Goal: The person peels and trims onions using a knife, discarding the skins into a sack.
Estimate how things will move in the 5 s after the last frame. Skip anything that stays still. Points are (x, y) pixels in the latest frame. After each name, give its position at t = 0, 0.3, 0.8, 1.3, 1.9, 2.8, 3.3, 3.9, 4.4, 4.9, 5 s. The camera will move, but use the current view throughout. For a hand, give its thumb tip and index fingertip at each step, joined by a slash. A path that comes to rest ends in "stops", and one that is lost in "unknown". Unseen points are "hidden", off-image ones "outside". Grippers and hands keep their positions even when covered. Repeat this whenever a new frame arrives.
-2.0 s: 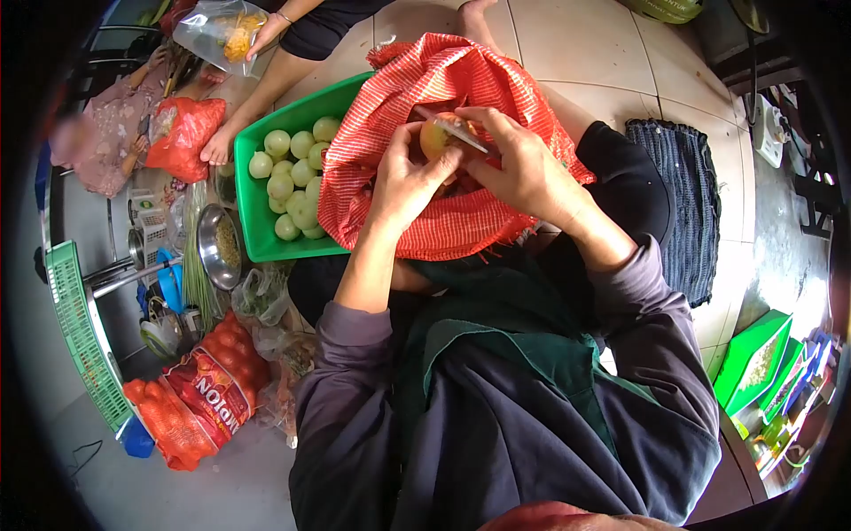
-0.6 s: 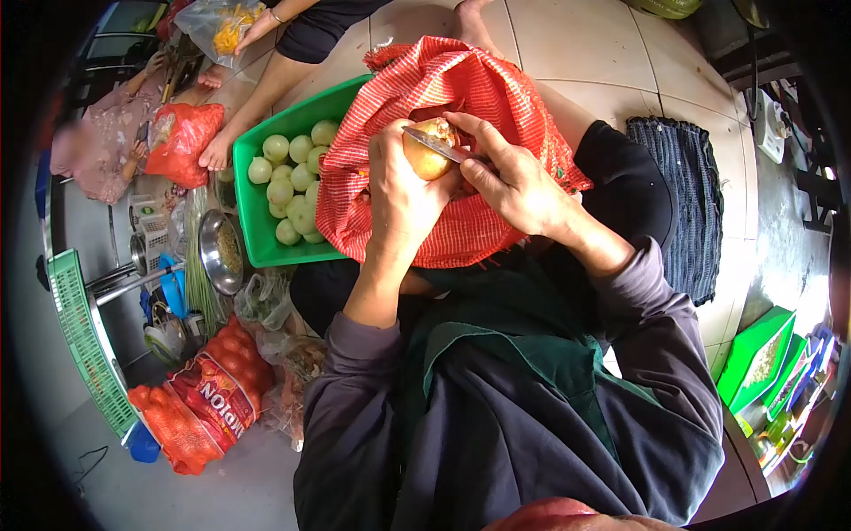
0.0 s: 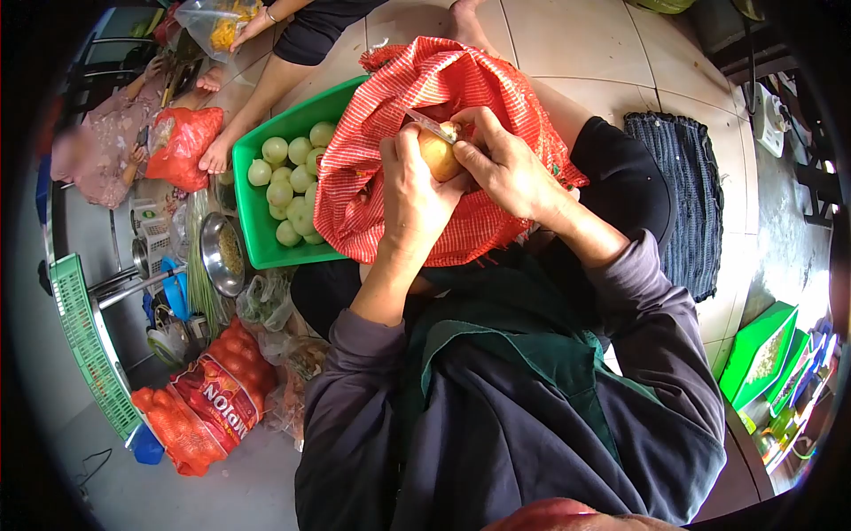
yellow onion: (437, 154) (429, 152) (419, 153) (429, 162) (401, 166) (415, 151) (419, 155) (413, 168) (405, 164) (423, 169) (423, 168)
small paring knife: (453, 139) (450, 148) (450, 149) (450, 143) (470, 131) (447, 169) (446, 160) (462, 122) (472, 121) (456, 154) (457, 150)
left hand: (477, 171)/(424, 128) (460, 171)/(411, 129) (452, 169)/(405, 132) (458, 179)/(414, 136) (435, 192)/(378, 134) (449, 169)/(406, 127) (455, 169)/(411, 136) (447, 188)/(393, 145) (405, 156)/(389, 140) (446, 175)/(400, 132) (445, 175)/(402, 136)
right hand: (460, 146)/(461, 121) (459, 154)/(451, 125) (457, 155)/(444, 133) (456, 145)/(444, 132) (470, 133)/(465, 121) (456, 181)/(438, 141) (454, 174)/(440, 141) (467, 134)/(460, 113) (477, 133)/(467, 100) (465, 159)/(437, 132) (467, 154)/(438, 131)

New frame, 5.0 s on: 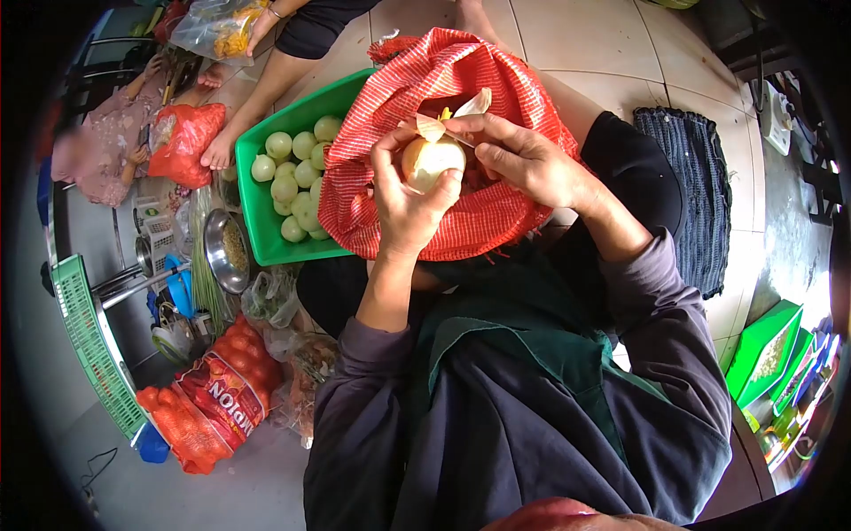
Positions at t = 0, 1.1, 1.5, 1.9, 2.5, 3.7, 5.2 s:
yellow onion: (433, 163) (411, 159) (422, 159) (433, 158) (423, 163) (413, 177) (402, 174)
small paring knife: (469, 145) (460, 163) (456, 158) (457, 146) (455, 145) (456, 136) (471, 129)
left hand: (456, 171)/(411, 130) (433, 159)/(403, 125) (445, 159)/(417, 126) (453, 161)/(423, 130) (441, 157)/(409, 131) (386, 177)/(404, 139) (388, 181)/(384, 135)
right hand: (479, 149)/(449, 125) (469, 168)/(446, 117) (465, 163)/(456, 129) (462, 152)/(454, 133) (458, 145)/(444, 141) (468, 143)/(458, 130) (476, 135)/(459, 113)

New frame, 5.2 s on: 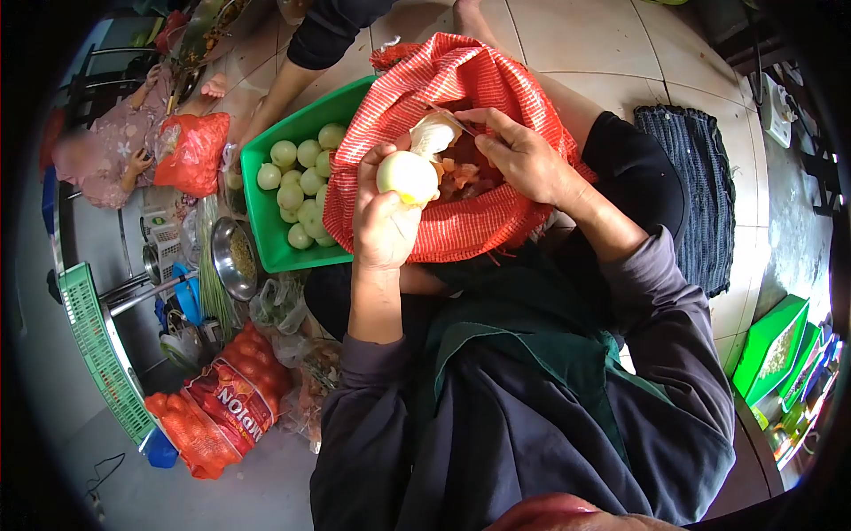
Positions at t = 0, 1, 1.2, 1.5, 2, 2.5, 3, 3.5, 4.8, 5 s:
yellow onion: (407, 179) (384, 159) (402, 154) (417, 162) (397, 165) (383, 166) (373, 181) (411, 176) (391, 199) (313, 199)
small paring knife: (473, 133) (491, 121) (459, 167) (462, 161) (471, 139) (492, 115) (495, 116) (455, 174) (472, 137) (479, 133)
left hand: (394, 186)/(388, 141) (388, 167)/(362, 131) (413, 165)/(375, 132) (445, 163)/(398, 136) (378, 167)/(386, 129) (341, 171)/(377, 134) (340, 179)/(375, 148) (376, 169)/(411, 148) (355, 188)/(393, 158) (280, 196)/(299, 168)
right hand: (479, 138)/(462, 118) (495, 128)/(477, 105) (469, 164)/(446, 133) (469, 166)/(441, 136) (478, 140)/(453, 120) (496, 119)/(471, 98) (500, 123)/(475, 102) (463, 182)/(435, 151) (479, 142)/(454, 120) (486, 139)/(461, 123)

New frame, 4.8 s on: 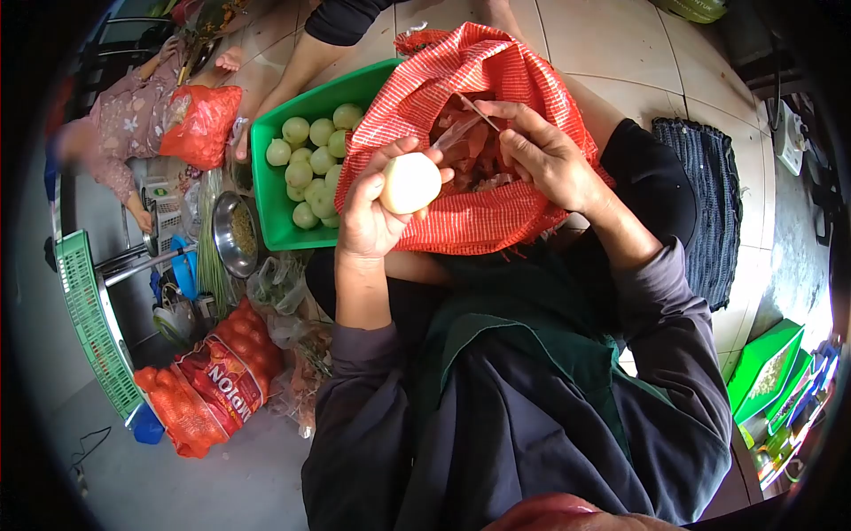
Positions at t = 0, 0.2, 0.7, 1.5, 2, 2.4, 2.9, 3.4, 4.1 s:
yellow onion: (410, 183) (326, 177) hidden hidden hidden hidden hidden hidden hidden
yellow onion: hidden hidden hidden hidden hidden (479, 126) (496, 136) (505, 121) (451, 129)
small paring knife: (497, 129) (505, 125) (529, 127) (505, 127) (512, 125) (534, 111) (525, 125) (534, 109) (512, 144)
left hand: (374, 168)/(415, 141) (293, 171)/(314, 144) (458, 172)/(459, 164) (536, 149)/(534, 131) (539, 160)/(533, 135) (500, 149)/(470, 107) (508, 171)/(480, 102) (523, 164)/(474, 100) (483, 146)/(432, 97)
right hand: (505, 135)/(480, 110) (512, 132)/(487, 113) (512, 132)/(498, 122) (493, 140)/(499, 129) (503, 136)/(504, 128) (509, 127)/(514, 109) (494, 155)/(499, 96) (503, 143)/(515, 88) (525, 150)/(489, 100)

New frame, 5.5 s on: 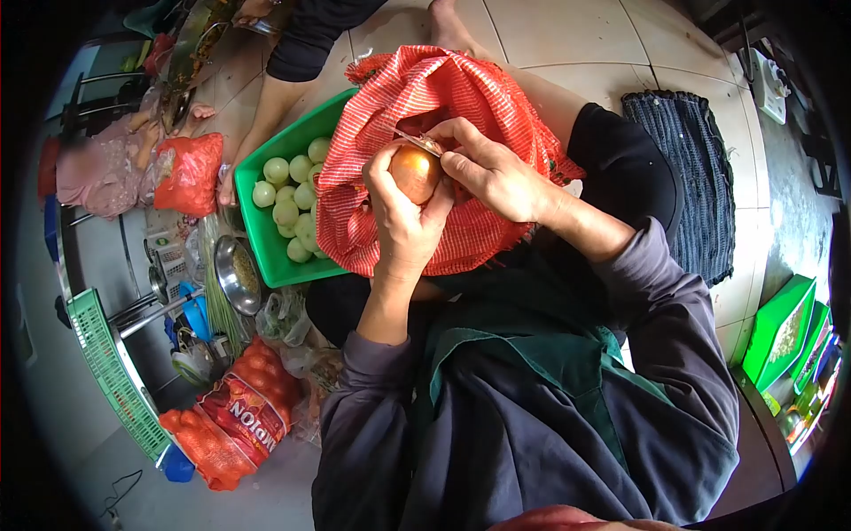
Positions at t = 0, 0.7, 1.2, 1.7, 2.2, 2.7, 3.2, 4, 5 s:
yellow onion: (414, 173) (410, 181) (405, 183) (399, 186) (389, 181) (365, 185) (391, 175) (406, 178) (397, 178)
small paring knife: (440, 155) (438, 164) (433, 164) (438, 161) (443, 145) (453, 130) (434, 177) (432, 166) (431, 178)
left hand: (451, 176)/(399, 144) (447, 186)/(394, 153) (442, 188)/(391, 155) (415, 195)/(379, 156) (389, 191)/(377, 150) (337, 208)/(351, 143) (420, 187)/(379, 145) (440, 182)/(391, 150) (437, 183)/(382, 149)
right hand: (445, 156)/(434, 140) (443, 165)/(424, 148) (438, 166)/(416, 150) (441, 161)/(421, 148) (448, 149)/(428, 133) (459, 135)/(447, 121) (440, 182)/(418, 147) (440, 171)/(423, 147) (437, 188)/(418, 155)

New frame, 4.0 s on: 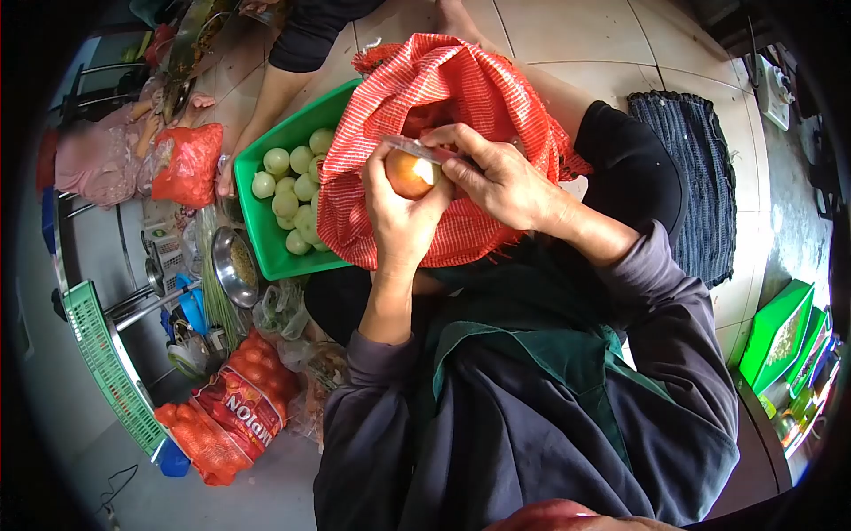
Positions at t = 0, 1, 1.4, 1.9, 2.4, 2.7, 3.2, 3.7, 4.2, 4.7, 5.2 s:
yellow onion: (412, 170) (404, 169) (410, 172) (405, 171) (405, 174) (389, 178) (390, 162) (400, 163) (402, 167) (404, 162) (414, 169)
small paring knife: (441, 158) (440, 170) (447, 142) (442, 176) (446, 144) (457, 128) (462, 131) (440, 170) (441, 178) (440, 169) (453, 133)
left hand: (447, 174)/(398, 140) (445, 175)/(389, 140) (450, 187)/(392, 142) (439, 184)/(386, 143) (418, 190)/(390, 145) (387, 199)/(370, 142) (413, 177)/(363, 141) (435, 178)/(378, 138) (436, 181)/(379, 142) (440, 174)/(382, 142) (442, 191)/(389, 141)
right hand: (450, 163)/(432, 139) (446, 180)/(427, 146) (457, 147)/(440, 128) (450, 177)/(431, 146) (455, 145)/(434, 129) (464, 131)/(449, 117) (466, 137)/(458, 124) (448, 180)/(425, 146) (449, 184)/(425, 145) (445, 180)/(429, 148) (460, 140)/(443, 116)

